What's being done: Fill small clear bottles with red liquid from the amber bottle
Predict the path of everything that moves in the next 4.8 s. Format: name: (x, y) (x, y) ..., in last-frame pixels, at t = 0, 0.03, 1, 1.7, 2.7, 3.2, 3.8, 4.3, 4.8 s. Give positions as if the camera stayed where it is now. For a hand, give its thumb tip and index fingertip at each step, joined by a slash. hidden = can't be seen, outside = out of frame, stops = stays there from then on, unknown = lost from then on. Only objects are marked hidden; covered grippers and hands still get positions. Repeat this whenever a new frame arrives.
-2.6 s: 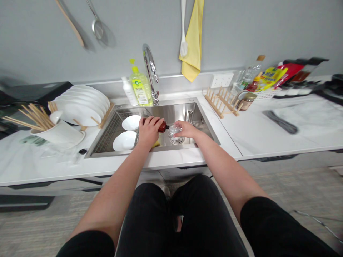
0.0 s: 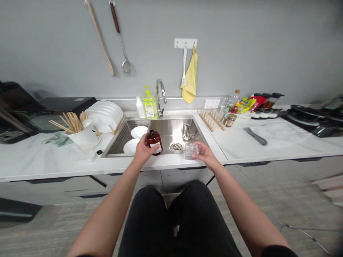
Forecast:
amber bottle with white label: (154, 142) (153, 144) (153, 155) stops
small clear square bottle: (191, 151) (191, 152) hidden (186, 154) (186, 154) (186, 154) (189, 157) (186, 192) (187, 214)
white pump cap with tube: (94, 158) (94, 158) (94, 158) (94, 158) hidden hidden (92, 170) (160, 189) (177, 209)
left hand: (160, 145)/(153, 134) (159, 147)/(152, 135) (159, 162)/(153, 147) (121, 159)/(117, 150) (96, 161)/(89, 158) (99, 158)/(90, 157) (96, 171)/(90, 168) (165, 194)/(161, 185) (180, 216)/(180, 214)

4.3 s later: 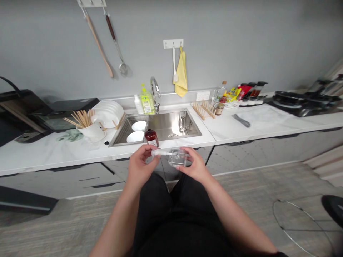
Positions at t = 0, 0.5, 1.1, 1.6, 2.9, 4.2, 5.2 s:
small clear square bottle: (178, 158) (179, 173) (179, 176) (178, 175) (177, 176) (178, 172) hidden
white pump cap with tube: (157, 153) (171, 170) (174, 175) (173, 172) (173, 174) (175, 165) hidden
left hand: (160, 154)/(157, 149) (172, 169)/(172, 169) (172, 175)/(180, 171) (175, 173)/(180, 162) (172, 174)/(174, 170) (181, 170)/(179, 166) (130, 143)/(133, 146)
right hand: (176, 167)/(179, 150) (175, 182)/(176, 162) (175, 185)/(177, 166) (174, 184)/(177, 165) (173, 185)/(176, 166) (177, 182)/(180, 162) unknown

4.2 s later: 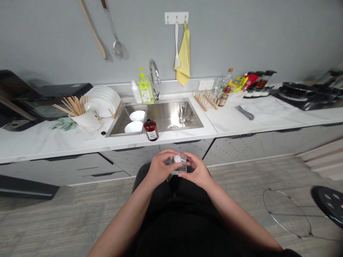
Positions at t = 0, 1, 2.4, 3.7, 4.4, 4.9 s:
small clear square bottle: (180, 166) hidden (216, 112) stops
white pump cap with tube: (177, 159) hidden (211, 111) stops
small clear square bottle: hidden hidden hidden (165, 152) (177, 152) (181, 153)
white pump cap with tube: hidden hidden hidden (161, 146) (175, 147) (175, 151)
left hand: (183, 164)/(181, 159) (128, 134)/(131, 137) (129, 127)/(129, 127) (161, 161)/(154, 143) (179, 151)/(175, 148) (174, 155)/(176, 151)

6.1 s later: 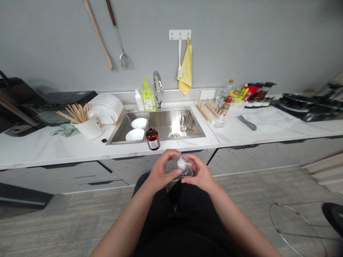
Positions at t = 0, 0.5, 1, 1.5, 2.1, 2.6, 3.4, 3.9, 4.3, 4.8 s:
small clear square bottle: (184, 168) (186, 168) (184, 168) (182, 167) (180, 162) (180, 163) (172, 162) (172, 160) (175, 158) (178, 158)
white pump cap with tube: (181, 163) (182, 164) (181, 166) (178, 166) (170, 151) (169, 150) (151, 147) (79, 147) (89, 149) (98, 146)
left hand: (182, 169)/(180, 158) (181, 170)/(181, 161) (182, 173)/(183, 160) (182, 170)/(181, 163) (173, 153)/(173, 150) (171, 152)/(172, 149) (153, 149)/(152, 144) (82, 148)/(78, 146) (92, 147)/(85, 150) (100, 145)/(94, 148)
right hand: (181, 182)/(183, 157) (181, 183)/(184, 157) (180, 181)/(183, 157) (178, 180)/(181, 157) (173, 171)/(180, 154) (173, 171)/(180, 155) (168, 170)/(173, 154) (169, 168)/(172, 154) (173, 166)/(176, 152) (176, 164)/(180, 151)

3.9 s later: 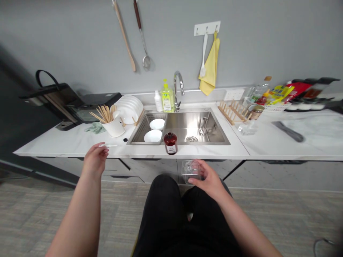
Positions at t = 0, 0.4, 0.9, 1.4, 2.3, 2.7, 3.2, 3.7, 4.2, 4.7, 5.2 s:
amber bottle with white label: (171, 143) (171, 143) (171, 143) (171, 143) (172, 137) (176, 120) (178, 122) stops
small clear square bottle: (191, 171) (195, 169) (199, 169) (201, 165) (206, 146) (196, 124) (190, 126) stops
white pump cap with tube: (105, 146) (112, 147) (120, 145) stops
left hand: (107, 148)/(104, 145) (115, 147)/(109, 148) (122, 144)/(117, 147) (120, 143)/(115, 144) (178, 142)/(170, 133) (180, 127)/(175, 117) (179, 128)/(177, 118) (177, 129)/(178, 119) (176, 129)/(179, 119) stops
right hand: (188, 180)/(192, 163) (193, 178)/(196, 162) (197, 177)/(201, 161) (199, 171)/(203, 157) (203, 150)/(208, 139) (193, 130)/(197, 122) (189, 130)/(191, 123) stops

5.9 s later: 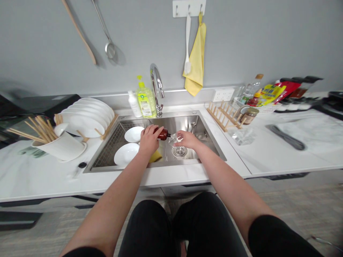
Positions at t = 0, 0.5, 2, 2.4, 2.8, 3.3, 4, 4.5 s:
amber bottle with white label: (161, 133) (161, 133) (161, 133) (161, 133) (161, 132) (162, 128) (164, 121) (165, 120)
left hand: (156, 139)/(164, 128) (157, 137)/(164, 128) (157, 137)/(165, 128) (157, 137)/(165, 129) (158, 136)/(166, 129) (159, 131)/(168, 124) (160, 128)/(172, 121) (163, 126)/(175, 120)

